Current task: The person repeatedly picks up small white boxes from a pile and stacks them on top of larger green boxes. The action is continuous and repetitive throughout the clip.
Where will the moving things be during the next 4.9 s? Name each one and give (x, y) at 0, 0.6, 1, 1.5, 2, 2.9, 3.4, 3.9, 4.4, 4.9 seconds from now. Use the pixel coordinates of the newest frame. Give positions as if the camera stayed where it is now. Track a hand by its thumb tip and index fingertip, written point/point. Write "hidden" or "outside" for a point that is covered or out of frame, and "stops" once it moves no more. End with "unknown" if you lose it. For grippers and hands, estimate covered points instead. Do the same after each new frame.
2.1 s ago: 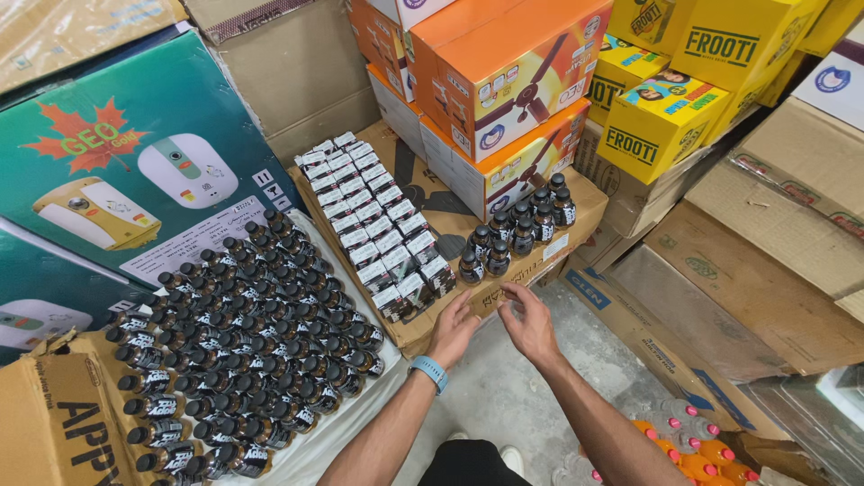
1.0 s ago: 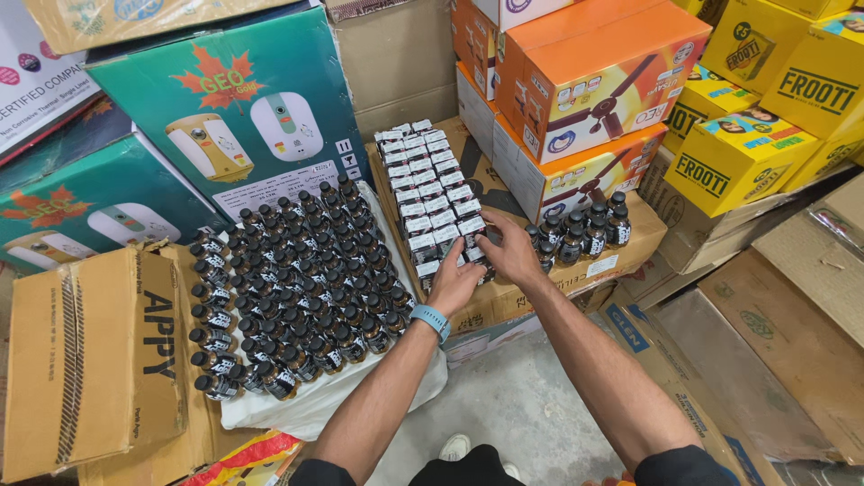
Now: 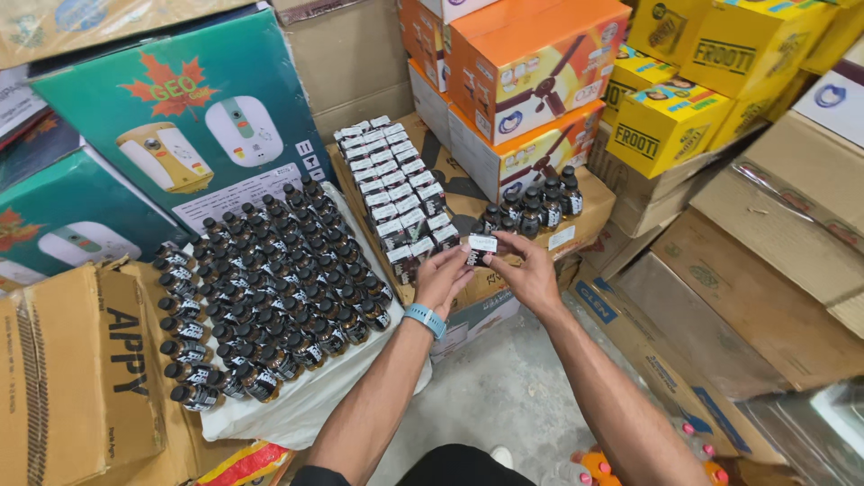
small black-and-white Appy drink carton: (482, 248) (645, 462) outside outside outside outside outside outside outside outside
left hand: (471, 246)/(467, 246) (616, 398)/(607, 382) outside outside outside outside outside outside outside outside
right hand: (486, 262)/(493, 233) (629, 428)/(654, 398) outside outside outside outside outside outside outside outside

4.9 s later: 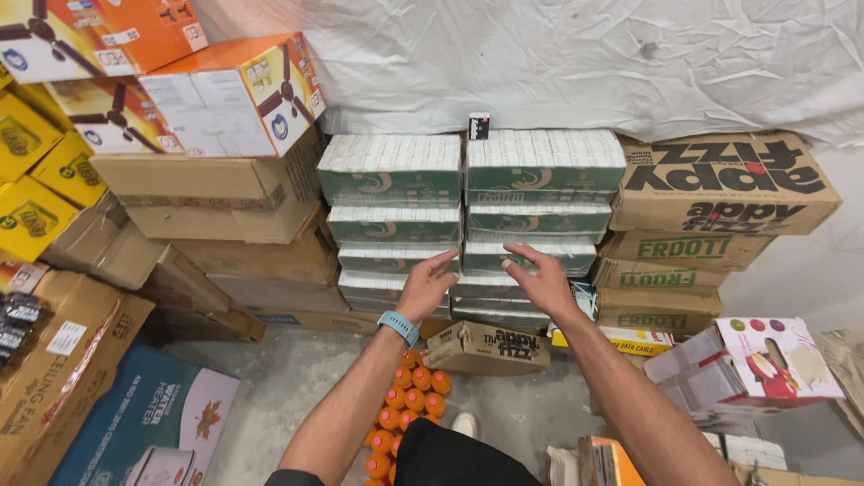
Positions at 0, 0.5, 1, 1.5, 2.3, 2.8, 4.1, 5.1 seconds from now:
small black-and-white Appy drink carton: hidden hidden hidden hidden outside outside outside (264, 483)
left hand: (457, 279)/(458, 250) (412, 395)/(408, 362) outside/(242, 464) outside outside outside outside outside/(269, 474)
right hand: (505, 263)/(505, 246) (476, 366)/(473, 339) (305, 460)/(293, 428) outside outside outside outside outside/(275, 475)

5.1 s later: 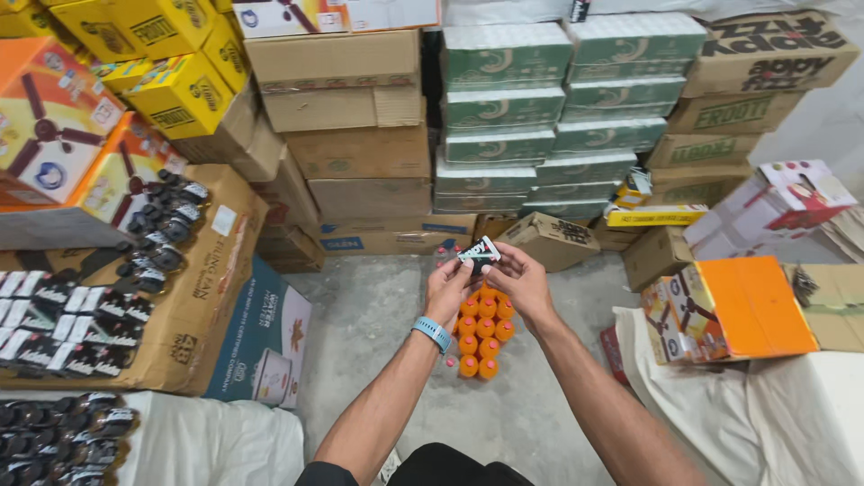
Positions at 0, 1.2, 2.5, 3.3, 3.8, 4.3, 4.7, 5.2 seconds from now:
small black-and-white Appy drink carton: (479, 255) (644, 146) (602, 8) outside stops
left hand: (471, 259)/(474, 256) (643, 152)/(634, 146) (617, 5)/(592, 15) (610, 8)/(593, 8) (606, 28)/(599, 21) (604, 64)/(592, 57) (598, 116)/(587, 101) (607, 176)/(600, 155)
right hand: (480, 268)/(493, 243) (657, 150)/(668, 134) (610, 13)/outside (611, 10)/outside (638, 16)/(630, 8) (645, 52)/(632, 48) (650, 106)/(642, 98) (664, 166)/(654, 148)

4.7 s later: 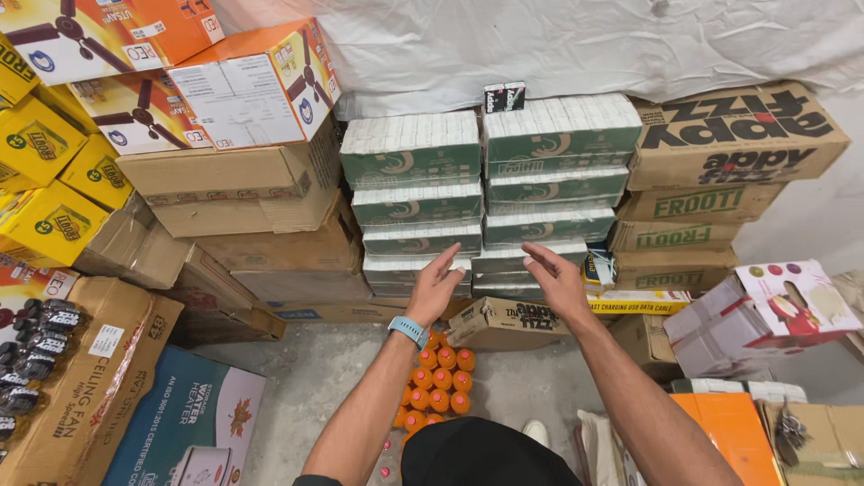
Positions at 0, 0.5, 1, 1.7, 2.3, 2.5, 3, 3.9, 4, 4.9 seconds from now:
small black-and-white Appy drink carton: hidden hidden hidden hidden outside outside outside outside outside (331, 467)
left hand: (462, 270)/(458, 244) (459, 357)/(459, 322) (382, 480)/(381, 436) outside outside outside outside outside outside outside
right hand: (526, 258)/(524, 241) (528, 350)/(523, 319) (464, 443)/(456, 409) outside/(162, 478) outside outside outside outside outside outside/(337, 459)

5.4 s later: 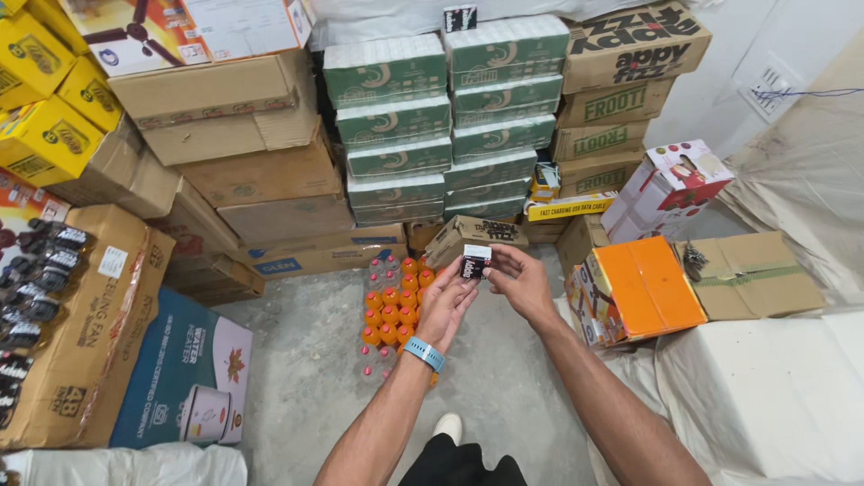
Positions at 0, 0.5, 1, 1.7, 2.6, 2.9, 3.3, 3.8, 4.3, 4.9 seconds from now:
small black-and-white Appy drink carton: (475, 261) (531, 190) (527, 122) (471, 40) (454, 21) stops
left hand: (468, 288)/(461, 254) (522, 207)/(518, 183) (522, 136)/(517, 117) (470, 46)/(460, 36) (450, 22)/(443, 22) (448, 21)/(442, 18) (463, 45)/(462, 30) (494, 103)/(485, 85) (477, 173)/(466, 148) (425, 263)/(424, 227)
right hand: (484, 274)/(489, 246) (540, 193)/(547, 172) (538, 124)/(541, 106) (483, 36)/(481, 22) (461, 28)/(463, 14) (471, 26)/(471, 12) (497, 43)/(495, 32) (535, 98)/(530, 91) (527, 157)/(526, 142) (475, 246)/(475, 222)

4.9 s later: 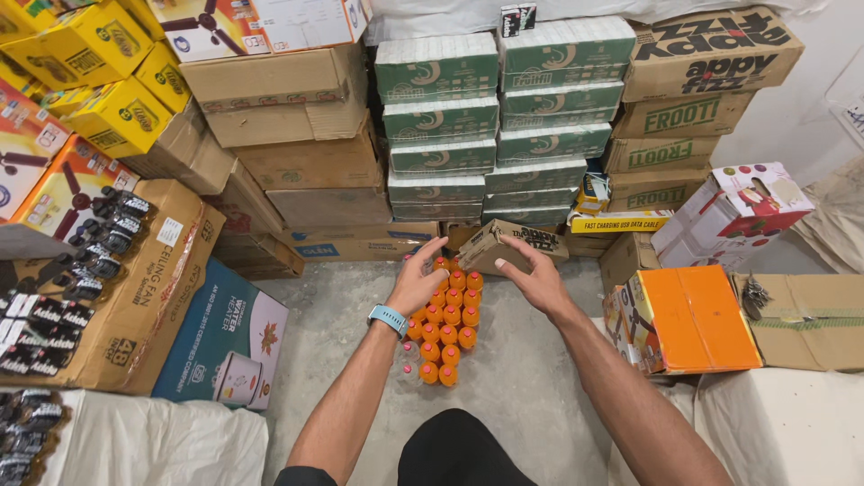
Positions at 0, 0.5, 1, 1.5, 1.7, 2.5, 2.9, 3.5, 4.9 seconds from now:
small black-and-white Appy drink carton: hidden hidden hidden (31, 357) (31, 357) (31, 357) (10, 354) outside (322, 318)
left hand: (444, 275)/(448, 237) (376, 349)/(373, 311) (243, 397)/(234, 358) (77, 445)/(63, 405) (34, 453)/(15, 416) outside outside outside (267, 352)/(280, 319)
right hand: (498, 264)/(502, 237) (441, 317)/(437, 287) (295, 346)/(287, 321) (131, 390)/(126, 364) (81, 402)/(79, 376) outside outside outside (294, 347)/(307, 318)

